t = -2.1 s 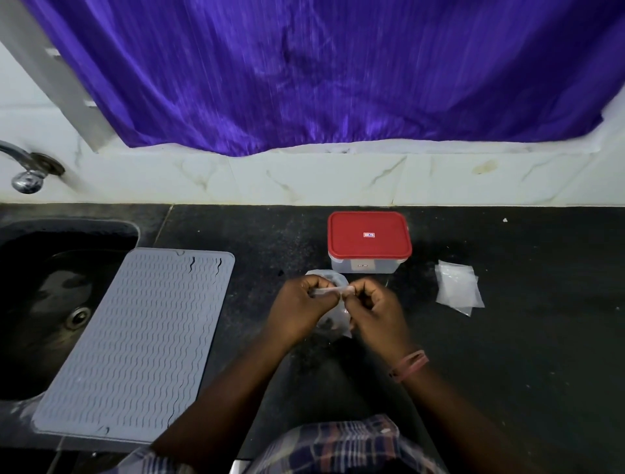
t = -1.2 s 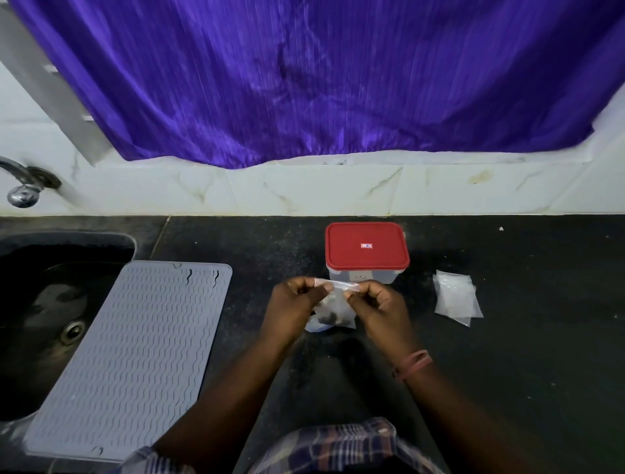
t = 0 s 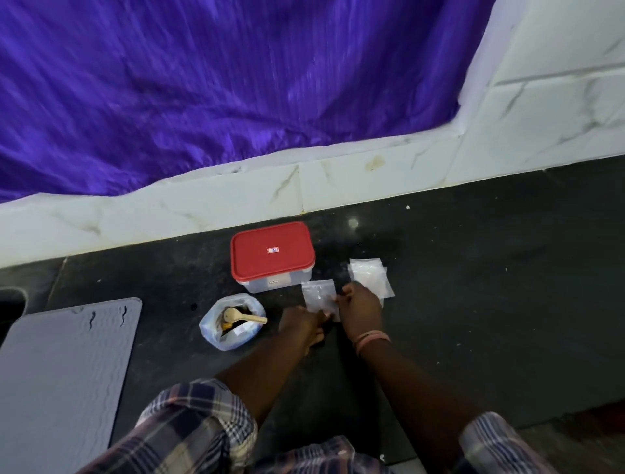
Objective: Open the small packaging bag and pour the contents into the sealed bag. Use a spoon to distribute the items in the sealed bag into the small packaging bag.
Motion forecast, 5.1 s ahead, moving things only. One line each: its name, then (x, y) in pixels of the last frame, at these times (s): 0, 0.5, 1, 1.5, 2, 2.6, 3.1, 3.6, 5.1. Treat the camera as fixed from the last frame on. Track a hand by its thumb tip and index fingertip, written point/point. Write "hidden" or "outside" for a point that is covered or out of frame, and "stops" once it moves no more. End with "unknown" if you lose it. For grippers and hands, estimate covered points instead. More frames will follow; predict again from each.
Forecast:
small clear zip bag: (370, 278) (367, 280) (309, 302) (255, 320) (251, 340) (239, 335) (214, 371) (239, 359) (224, 345)
left hand: (331, 314)/(324, 317) (326, 317)/(319, 325) (290, 291)/(294, 290) (255, 311)/(257, 308) (232, 341)/(234, 332) (217, 336)/(225, 327) (187, 344)/(188, 349) (221, 340)/(222, 342) (203, 323)/(204, 327)
right hand: (339, 297)/(341, 298) (376, 307)/(372, 307) (318, 329)/(316, 317) (247, 328)/(251, 318) (261, 326)/(257, 328) (245, 330)/(238, 327) (249, 317)/(247, 318) (252, 313)/(252, 316) (269, 320)/(257, 325)

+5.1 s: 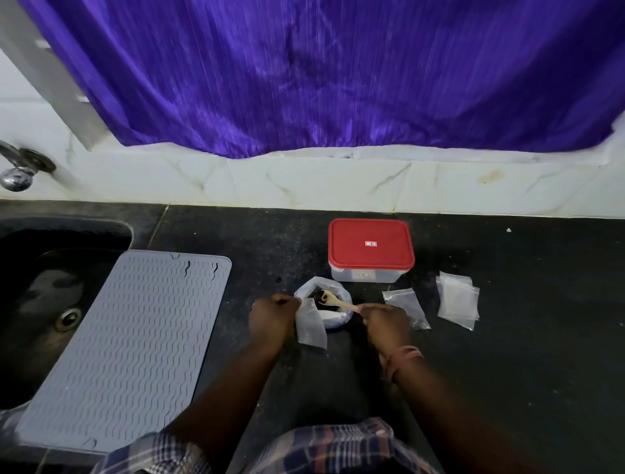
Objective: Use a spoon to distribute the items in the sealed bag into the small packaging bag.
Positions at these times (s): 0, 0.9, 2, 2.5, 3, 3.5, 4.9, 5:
small clear zip bag: (311, 324) (300, 317) (312, 334) (310, 334) (308, 329) (304, 327) (308, 336) (307, 335)
small wooden spoon: (339, 303) (315, 297) (335, 295) (327, 303) (340, 301) (328, 306) stops
left hand: (298, 299)/(297, 302) (291, 292)/(295, 298) (309, 303)/(309, 313) (309, 303)/(309, 312) (302, 299)/(302, 303) (297, 296)/(299, 299) (302, 304)/(301, 294) (301, 303)/(302, 295)
right hand: (363, 313)/(353, 315) (335, 314)/(326, 301) (347, 307)/(343, 312) (340, 306)/(333, 308) (363, 304)/(353, 300) (353, 304)/(344, 303) (340, 307)/(334, 310) (343, 307)/(338, 311)

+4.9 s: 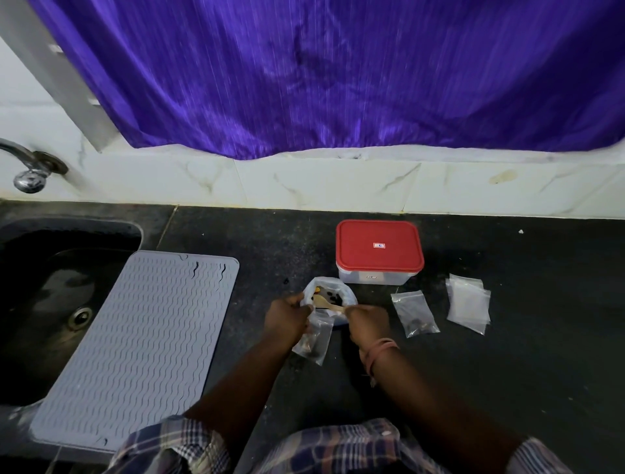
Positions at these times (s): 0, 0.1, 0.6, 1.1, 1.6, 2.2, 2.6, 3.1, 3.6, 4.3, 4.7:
small clear zip bag: (315, 338) (314, 337) (316, 337) (311, 329) (309, 324) (312, 316) (322, 300) (328, 308) (326, 298) (342, 295) (349, 291)
left hand: (310, 306)/(308, 296) (309, 305)/(309, 296) (309, 306)/(314, 305) (298, 301)/(303, 301) (297, 297)/(300, 303) (298, 291)/(300, 299) (311, 269)/(314, 285) (329, 287)/(335, 289) (319, 277)/(323, 281) (337, 296)/(339, 296) (345, 299)/(345, 300)
right hand: (347, 309)/(342, 312) (351, 310)/(345, 314) (362, 314)/(355, 310) (356, 303)/(349, 304) (347, 319)/(330, 301) (343, 298)/(350, 287) (337, 281)/(333, 287) (340, 286)/(337, 292) (337, 276)/(340, 288) (346, 275)/(344, 279) (351, 311)/(349, 302)

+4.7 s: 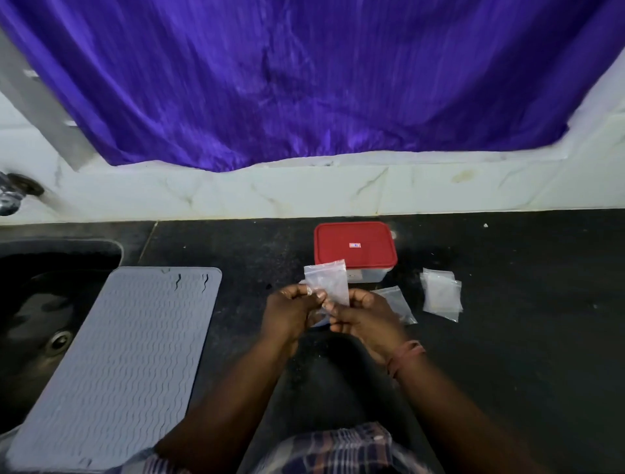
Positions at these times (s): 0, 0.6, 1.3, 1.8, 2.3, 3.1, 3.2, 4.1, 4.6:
small clear zip bag: (327, 288) (393, 303) (389, 305) (394, 305) stops
small clear zip bag: (442, 295) (442, 295) (442, 295) (442, 295) (445, 287) (351, 288) (337, 297) (303, 330) (287, 346)
left hand: (323, 296)/(323, 297) (397, 310)/(393, 310) (394, 327)/(390, 313) (400, 314)/(390, 294) (409, 310)/(415, 303) (344, 302)/(343, 305) (341, 306)/(338, 312) (280, 297)/(286, 298) (306, 293)/(292, 313)
right hand: (328, 306)/(327, 298) (407, 320)/(407, 315) (416, 321)/(418, 313) (429, 305)/(431, 301) (455, 307)/(449, 306) (348, 299)/(350, 297) (339, 297)/(341, 301) (338, 299)/(337, 301) (345, 298)/(344, 299)

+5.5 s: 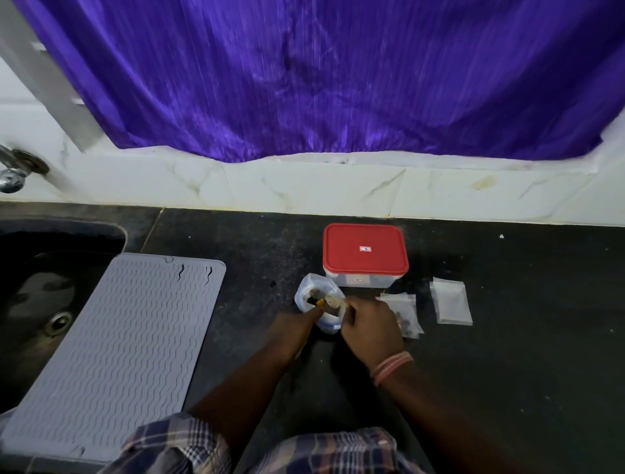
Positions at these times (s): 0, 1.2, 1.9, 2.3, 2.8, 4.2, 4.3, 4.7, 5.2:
small clear zip bag: hidden (290, 328) (302, 333) (300, 324) (302, 313) (295, 312) (296, 312) (302, 310) (306, 308)
small wooden spoon: (336, 304) (347, 312) (342, 317) (344, 311) (345, 317) (340, 300) (349, 304) (341, 304) (338, 312)
left hand: (328, 308)/(322, 311) (283, 305)/(296, 311) (301, 322)/(296, 314) (293, 308)/(297, 307) (293, 304)/(296, 301) (287, 307)/(296, 303) (285, 309)/(295, 306) (296, 310)/(307, 309) (309, 298)/(312, 307)
right hand: (350, 313)/(346, 317) (375, 319)/(363, 314) (366, 328)/(357, 324) (370, 321)/(362, 316) (370, 327)/(361, 325) (367, 306)/(359, 302) (371, 307)/(364, 304) (350, 321)/(348, 324) (356, 317)/(345, 316)

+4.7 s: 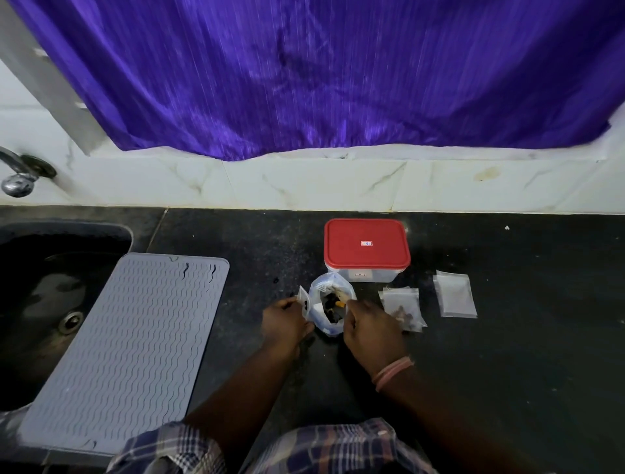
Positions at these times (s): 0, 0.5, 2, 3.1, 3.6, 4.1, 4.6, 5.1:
small wooden spoon: (343, 299) (340, 307) (349, 308) (320, 293) (354, 295) (352, 306) (346, 310) (345, 314)
left hand: (298, 305)/(309, 304) (310, 293)/(314, 302) (309, 296)/(311, 303) (304, 294)/(311, 289) (291, 304)/(294, 309) (314, 301)/(317, 307) (318, 295)/(321, 311) (321, 311)/(329, 310)
right hand: (351, 315)/(350, 318) (358, 311)/(347, 310) (375, 321)/(364, 317) (344, 309)/(326, 293) (366, 302)/(363, 301) (363, 307)/(364, 312) (366, 318)/(356, 320) (370, 329)/(358, 329)

